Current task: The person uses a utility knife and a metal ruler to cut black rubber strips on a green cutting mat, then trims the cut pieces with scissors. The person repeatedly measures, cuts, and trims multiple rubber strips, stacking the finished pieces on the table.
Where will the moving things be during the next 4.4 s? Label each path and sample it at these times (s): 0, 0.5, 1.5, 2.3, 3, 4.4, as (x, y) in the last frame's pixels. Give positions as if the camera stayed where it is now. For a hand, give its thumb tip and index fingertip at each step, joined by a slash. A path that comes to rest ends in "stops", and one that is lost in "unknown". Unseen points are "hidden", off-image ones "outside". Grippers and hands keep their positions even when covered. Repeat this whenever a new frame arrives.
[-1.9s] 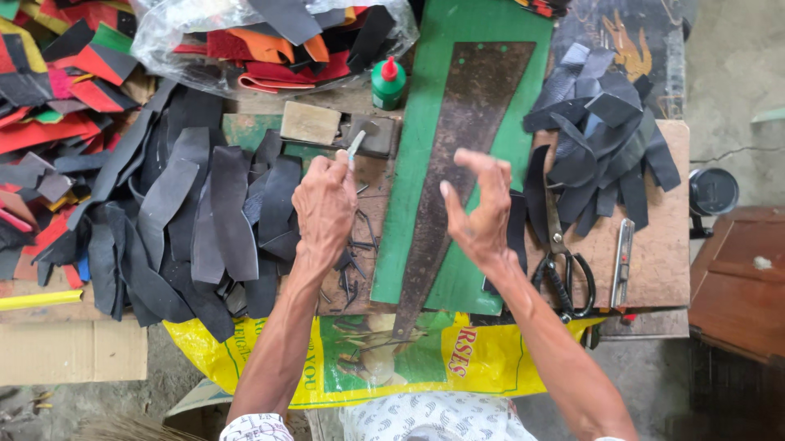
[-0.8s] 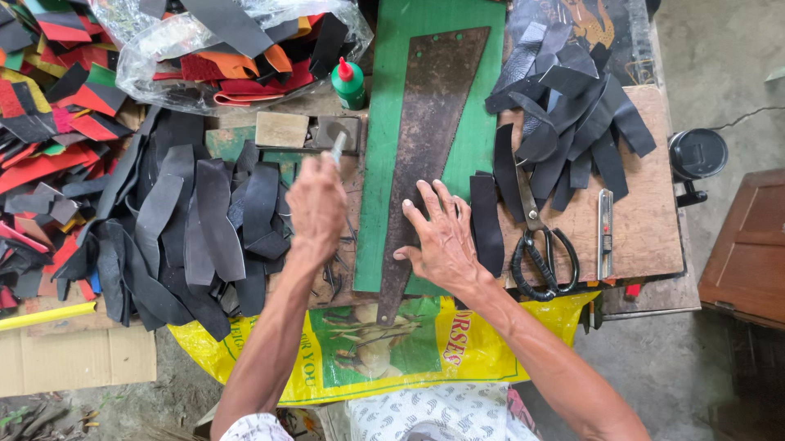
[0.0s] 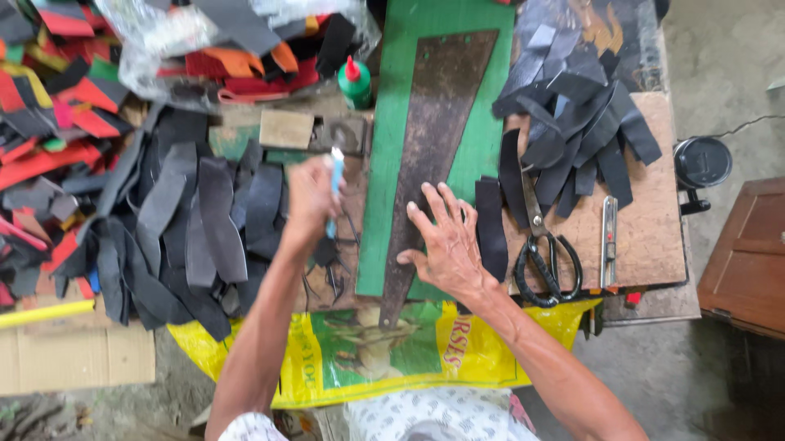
light blue-handled utility knife: (335, 186) (340, 187) (337, 151) (330, 176) (334, 182) (325, 288)
left hand: (328, 158)/(339, 175) (332, 161)/(343, 172) (341, 167)/(338, 164) (334, 166)/(345, 181) (332, 160)/(342, 181) (318, 275)/(333, 292)

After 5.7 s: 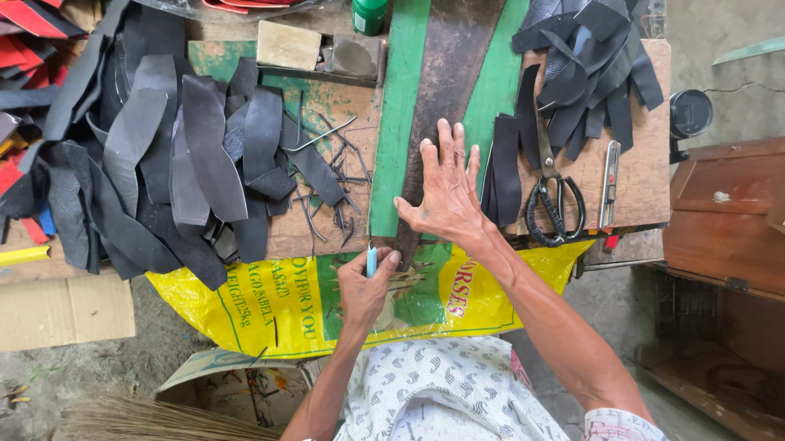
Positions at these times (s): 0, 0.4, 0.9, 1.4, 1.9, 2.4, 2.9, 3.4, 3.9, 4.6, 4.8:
light blue-handled utility knife: (372, 261) (370, 261) (361, 210) (404, 144) (404, 142) (403, 145) (403, 146) (395, 208) (401, 147) stops
left hand: (395, 255)/(392, 252) (394, 252)/(393, 255) (361, 217)/(363, 201) (402, 152)/(403, 145) (403, 146)/(402, 141) (402, 150)/(402, 144) (402, 156)/(403, 148) (394, 213)/(396, 207) (399, 156)/(398, 147) (400, 155)/(401, 155) (400, 158)/(401, 159)
right hand: (400, 205)/(428, 143) (399, 204)/(427, 141) (414, 194)/(420, 126) (419, 187)/(418, 124) (417, 190)/(418, 126) stops

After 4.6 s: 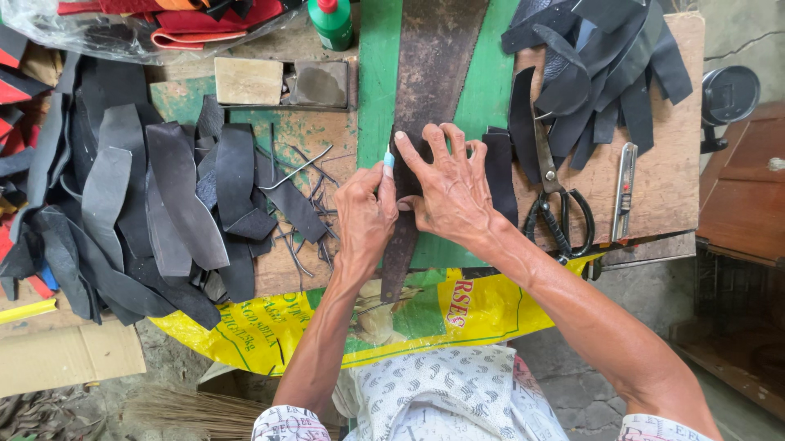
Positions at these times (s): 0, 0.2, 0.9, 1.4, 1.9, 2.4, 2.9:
light blue-handled utility knife: (389, 160) (389, 163) (379, 229) (378, 241) stops
left hand: (388, 171)/(389, 169) (388, 175)/(389, 174) (377, 245)/(377, 232) (377, 251)/(377, 240) (375, 248)/(376, 237) (375, 245)/(377, 235) (379, 249)/(381, 242)
right hand: (410, 207)/(401, 137) (411, 208)/(400, 137) (403, 208)/(398, 144) (399, 226)/(397, 178) stops

